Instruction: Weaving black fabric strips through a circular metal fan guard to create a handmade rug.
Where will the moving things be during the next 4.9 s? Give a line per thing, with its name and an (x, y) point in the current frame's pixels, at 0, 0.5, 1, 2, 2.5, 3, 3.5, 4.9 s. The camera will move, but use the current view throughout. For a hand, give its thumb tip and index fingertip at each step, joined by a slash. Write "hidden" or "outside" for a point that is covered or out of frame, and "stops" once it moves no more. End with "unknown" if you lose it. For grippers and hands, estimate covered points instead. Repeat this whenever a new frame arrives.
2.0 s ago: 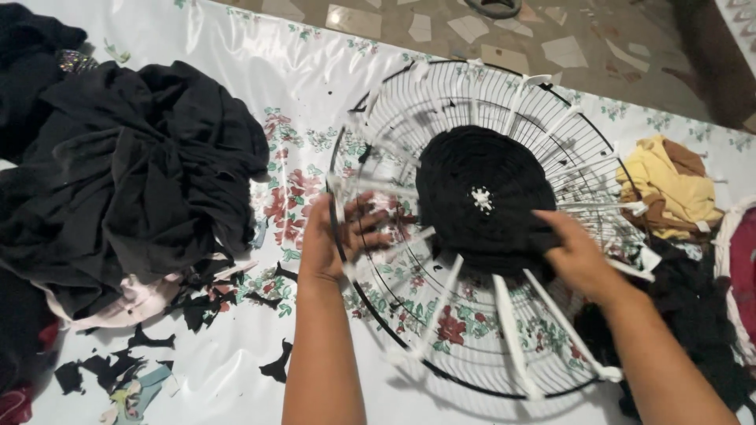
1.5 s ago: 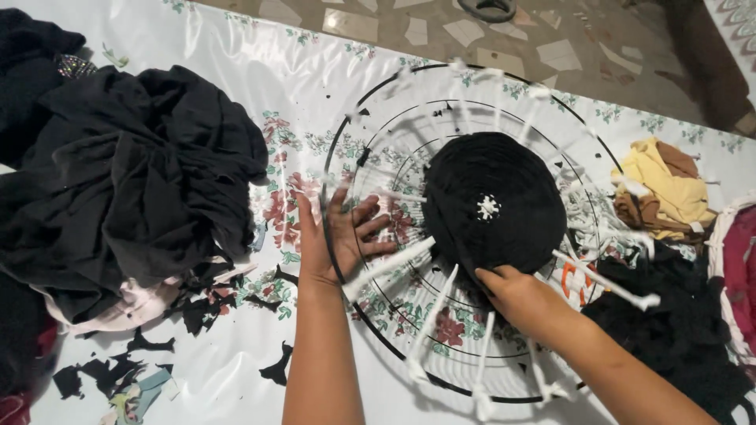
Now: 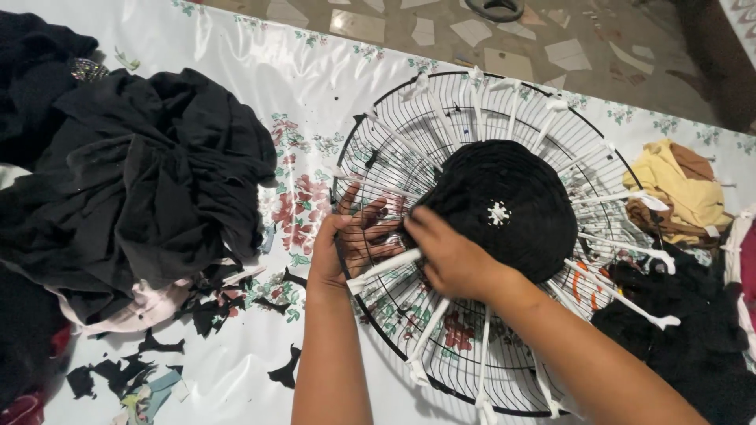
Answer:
black fabric strip: (423, 207) (423, 216) (517, 245) (438, 197) (428, 238) (442, 243) (432, 252) (428, 238)
right hand: (429, 265)/(409, 221) (451, 261)/(418, 231) (556, 239)/(548, 234) (430, 210)/(434, 177) (408, 197)/(407, 187) (439, 255)/(444, 238) (417, 287)/(415, 273) (438, 206)/(436, 203)

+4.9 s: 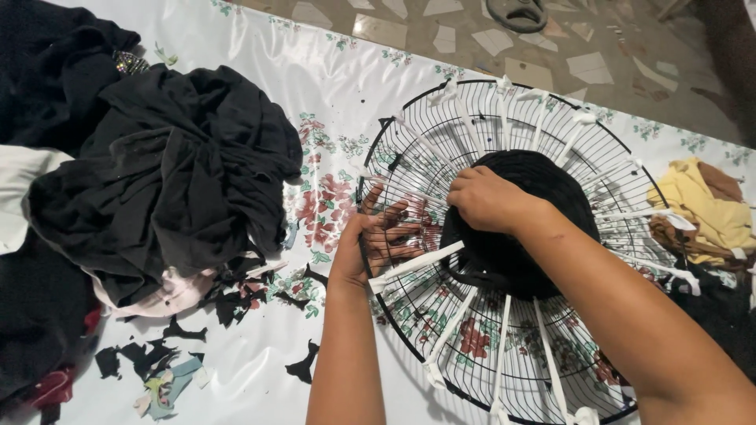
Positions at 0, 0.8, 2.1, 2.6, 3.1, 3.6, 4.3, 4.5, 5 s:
black fabric strip: (451, 242) (450, 237) (452, 222) (456, 258) (466, 267) (481, 256) (504, 264) (505, 258) (513, 224)
left hand: (372, 219)/(385, 189) (372, 218)/(384, 189) (372, 216)/(381, 184) (371, 216)/(384, 186) (371, 216)/(383, 186) (370, 215)/(383, 185) (340, 195)/(375, 182) (318, 197)/(349, 183) (365, 205)/(384, 185)
right hand: (463, 210)/(461, 207) (460, 199)/(463, 199) (453, 254)/(447, 215) (442, 266)/(459, 257) (457, 263)/(462, 258) (488, 267)/(489, 252) (527, 283)/(517, 256) (512, 290)/(507, 250) (544, 246)/(548, 234)

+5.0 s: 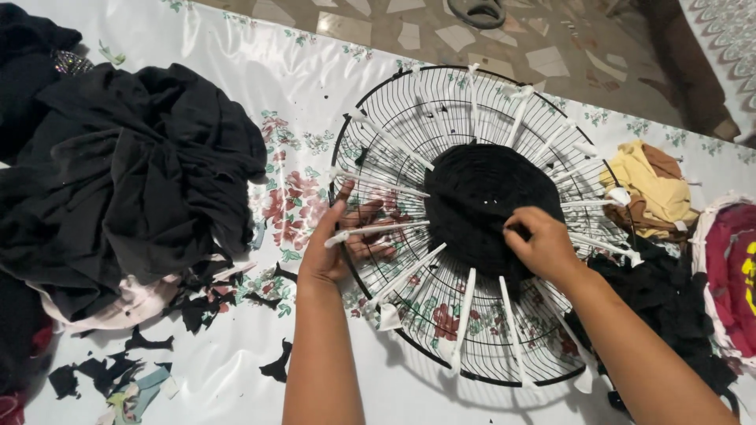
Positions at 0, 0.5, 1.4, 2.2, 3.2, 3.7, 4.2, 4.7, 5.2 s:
black fabric strip: (478, 215) (473, 231) (407, 200) (411, 219) (461, 240) (468, 268) (465, 270) (419, 202) (430, 210)
left hand: (334, 202)/(353, 182) (349, 210)/(355, 184) (351, 213)/(357, 182) (348, 215)/(351, 184) (349, 212)/(353, 184) (292, 191)/(332, 181) (359, 216)/(359, 183) (359, 220)/(360, 182) (359, 224)/(364, 187)
right hand: (507, 234)/(510, 223) (504, 300)/(490, 259) (408, 251)/(409, 234) (396, 248)/(417, 231) (457, 264)/(461, 218) (485, 292)/(469, 269) (494, 297)/(470, 278) (437, 226)/(429, 189) (432, 248)/(421, 234)

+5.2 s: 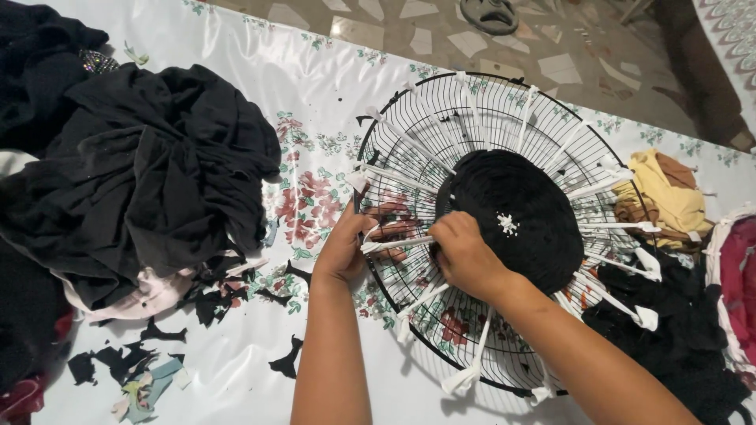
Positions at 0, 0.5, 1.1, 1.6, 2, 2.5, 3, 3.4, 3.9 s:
round wire fan guard with woven black rug: (507, 224) (502, 226) (504, 224) (503, 226) (492, 219) stops
black fabric strip: (442, 213) (516, 256) (459, 247) (451, 251) (473, 252) (488, 258) (441, 207) (437, 229) (498, 249)
left hand: (370, 224)/(376, 187) (365, 220)/(368, 187) (365, 213)/(391, 216) (353, 200)/(387, 206) (317, 188)/(341, 182) (367, 209)/(389, 206) (371, 214)/(381, 196) (369, 219)/(370, 187) (366, 221)/(366, 187)
right hand: (442, 251)/(432, 237) (580, 238)/(572, 234) (465, 263)/(461, 250) (453, 280)/(447, 266) (488, 285)/(480, 243) (531, 288)/(511, 265) (452, 214)/(455, 204) (429, 266)/(434, 262) (555, 244)/(540, 239)

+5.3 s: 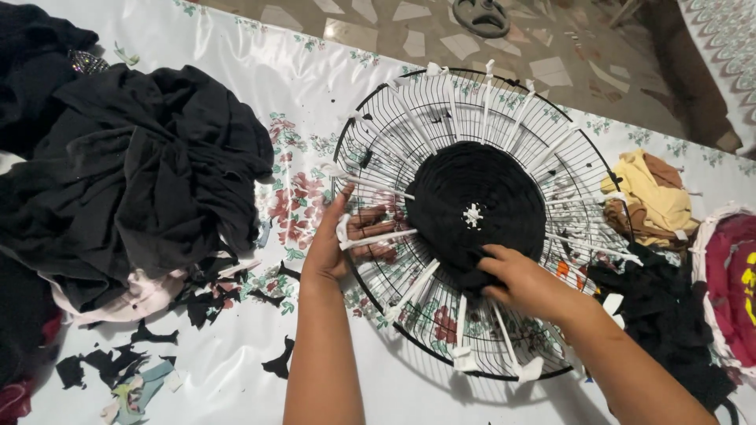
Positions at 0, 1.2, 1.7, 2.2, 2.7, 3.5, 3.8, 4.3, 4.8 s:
black fabric strip: (467, 269) (446, 260) (503, 257) (452, 260) (453, 247) (442, 189) (387, 222) (446, 250) (494, 241)
left hand: (338, 196)/(353, 185) (350, 205)/(373, 206) (349, 209)/(373, 208) (318, 193)/(357, 189) (329, 197)/(346, 182) (330, 198)/(349, 184) (333, 198)/(349, 181) (341, 204)/(373, 205) (340, 210)/(359, 204)
right hand: (486, 293)/(477, 266) (467, 273)/(436, 245) (549, 250)/(537, 253) (463, 279)/(455, 251) (472, 265)/(477, 252) (471, 198)/(471, 184) (406, 272)/(400, 258) (472, 253)/(460, 245) (536, 235)/(527, 227)

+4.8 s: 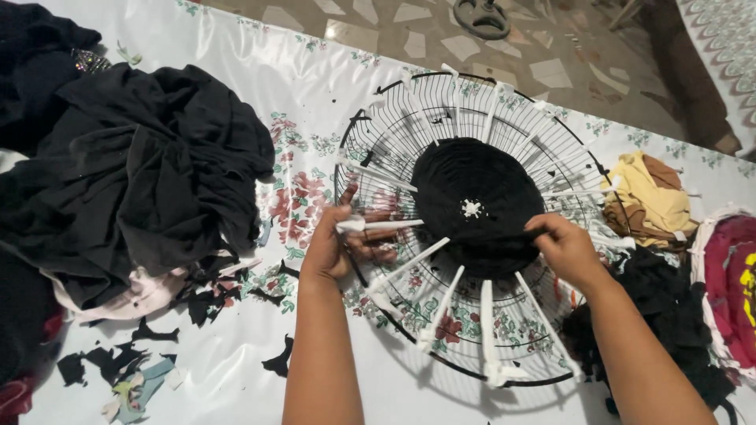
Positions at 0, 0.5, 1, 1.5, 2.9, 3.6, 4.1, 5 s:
round wire fan guard with woven black rug: (471, 209) (465, 207) (463, 225) (463, 227) (466, 222) (458, 215) (468, 212) (461, 208)
black fabric strip: (496, 242) (480, 241) (438, 279) (443, 268) (399, 227) (461, 256) (457, 271) (474, 252)
left hand: (342, 208)/(361, 203) (322, 190)/(347, 190) (289, 190)/(335, 177) (297, 209)/(301, 192) (310, 187)/(345, 172) (305, 195)/(348, 178) (301, 195)/(347, 172) (290, 208)/(323, 198)
right hand: (538, 236)/(530, 229) (514, 238)/(515, 224) (446, 291)/(447, 287) (448, 281)/(454, 276) (423, 271)/(408, 254) (499, 218)/(502, 214) (484, 270)/(485, 258) (521, 254)/(510, 251)

